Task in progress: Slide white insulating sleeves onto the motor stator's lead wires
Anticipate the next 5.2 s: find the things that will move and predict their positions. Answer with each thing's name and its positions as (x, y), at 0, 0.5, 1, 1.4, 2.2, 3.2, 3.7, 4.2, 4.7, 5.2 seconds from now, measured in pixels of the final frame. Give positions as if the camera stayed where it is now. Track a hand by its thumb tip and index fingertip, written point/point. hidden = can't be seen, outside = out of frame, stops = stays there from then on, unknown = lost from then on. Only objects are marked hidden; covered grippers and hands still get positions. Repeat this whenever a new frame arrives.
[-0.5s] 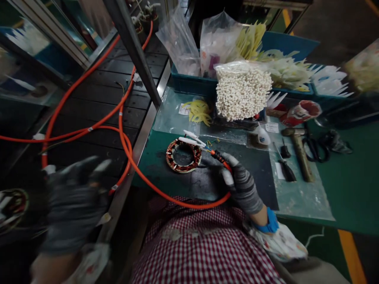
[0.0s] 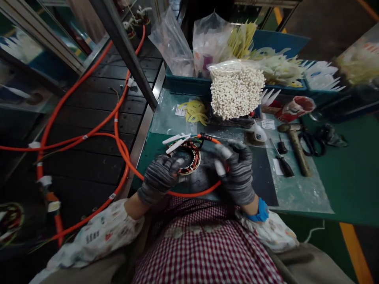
curved green circuit board: hidden hidden (216, 130) hidden hidden (224, 148) (214, 154) (212, 143) (215, 144) (209, 156)
curved yellow insulating strip: hidden hidden hidden hidden hidden hidden hidden (195, 105) (217, 142) (210, 155)
left hand: (177, 166)/(179, 162) (182, 165)/(177, 163) (196, 141)/(202, 133) (197, 143)/(205, 133) (204, 165)/(216, 150) (198, 167)/(209, 157) (197, 112)/(190, 111) (183, 116)/(179, 109) (195, 149)/(205, 146) (186, 144)/(180, 131)
right hand: (214, 161)/(210, 147) (200, 163)/(198, 155) (222, 148)/(214, 141) (224, 151)/(215, 147) (216, 172)/(217, 171) (226, 147)/(221, 147) (212, 155)/(208, 152) (213, 141)/(203, 144) (215, 141)/(205, 141) (210, 154)/(205, 146)

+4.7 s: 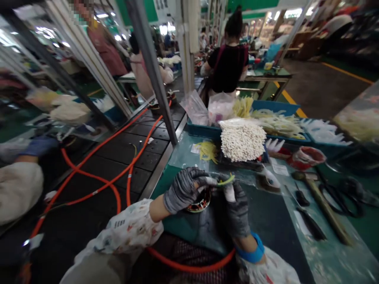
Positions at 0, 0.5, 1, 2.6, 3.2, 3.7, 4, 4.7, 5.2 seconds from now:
motor stator with orange cable: (196, 197) (192, 197) (192, 190) (199, 209) (199, 209) (209, 206) (213, 205) (193, 193) (196, 191)
curved green circuit board: (224, 182) (218, 194) hidden hidden hidden hidden hidden (181, 197) (187, 198)
curved yellow insulating strip: (226, 181) (219, 193) hidden (198, 193) (199, 193) hidden hidden hidden hidden
left hand: (206, 185)/(215, 184) (198, 179)/(194, 167) unknown
right hand: (224, 180)/(215, 179) (220, 192)/(215, 183) (182, 202)/(183, 191) (199, 213)/(203, 192) (198, 217)/(208, 192) (212, 219)/(205, 199) (213, 220)/(206, 207) (198, 198)/(195, 197) (232, 176)/(230, 166)

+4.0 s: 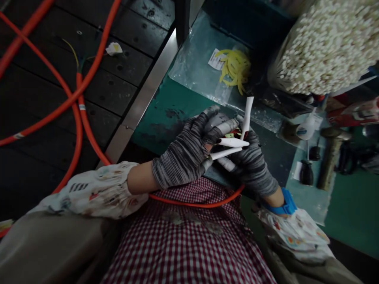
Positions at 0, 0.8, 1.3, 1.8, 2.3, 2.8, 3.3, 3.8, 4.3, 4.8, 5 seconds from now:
motor stator with orange cable: (226, 144) (202, 125) (207, 123) (206, 122) (206, 123) (205, 124) (206, 125) (204, 125) (204, 125) (206, 124) (207, 124)
curved green circuit board: hidden (185, 127) (193, 129) (202, 131) (203, 132) (204, 133) (205, 134) hidden hidden hidden hidden
thin white tie strip: hidden hidden hidden hidden (324, 161) (234, 147) (212, 150) (200, 154) (210, 140) (218, 125) (222, 123)
left hand: (215, 154)/(234, 130) (202, 138)/(211, 96) (198, 141)/(213, 134) (204, 138)/(214, 126) (204, 139)/(204, 135) (201, 140)/(201, 134) (200, 140)/(201, 134) (202, 141)/(209, 133) (203, 141)/(208, 134) (207, 142)/(205, 134) (206, 140)/(206, 132)
right hand: (219, 157)/(214, 144) (205, 132)/(200, 130) (269, 113)/(274, 98) (296, 93)/(300, 96) outside (277, 148)/(272, 155) (214, 166)/(212, 173) (210, 116)/(203, 120) (209, 131)/(207, 129) (205, 148)/(202, 147) (201, 137)/(195, 141)

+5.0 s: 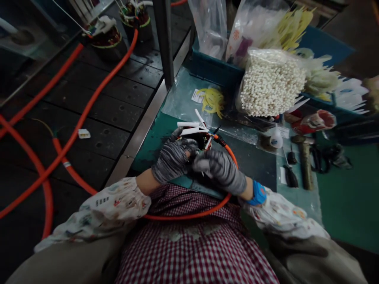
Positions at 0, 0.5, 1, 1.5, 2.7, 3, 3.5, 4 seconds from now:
curved green circuit board: hidden hidden (197, 154) (200, 147) hidden hidden (204, 141) (204, 138)
thin white tie strip: (208, 144) (210, 143) (211, 143) (214, 131) (216, 130) stops
thin white tie strip: hidden hidden hidden (242, 112) (194, 162) (194, 163) (194, 169) (194, 170)
left hand: (198, 158)/(197, 152) (179, 157)/(189, 152) (184, 157)/(186, 156) (191, 157)/(190, 153) (194, 159)/(193, 153) stops
right hand: (192, 157)/(188, 161) (199, 143)/(202, 136) (213, 125)/(213, 112) (248, 118)/(253, 117) (193, 144)/(192, 145) (195, 149)/(194, 146) (197, 157)/(196, 156) (196, 157)/(194, 156)

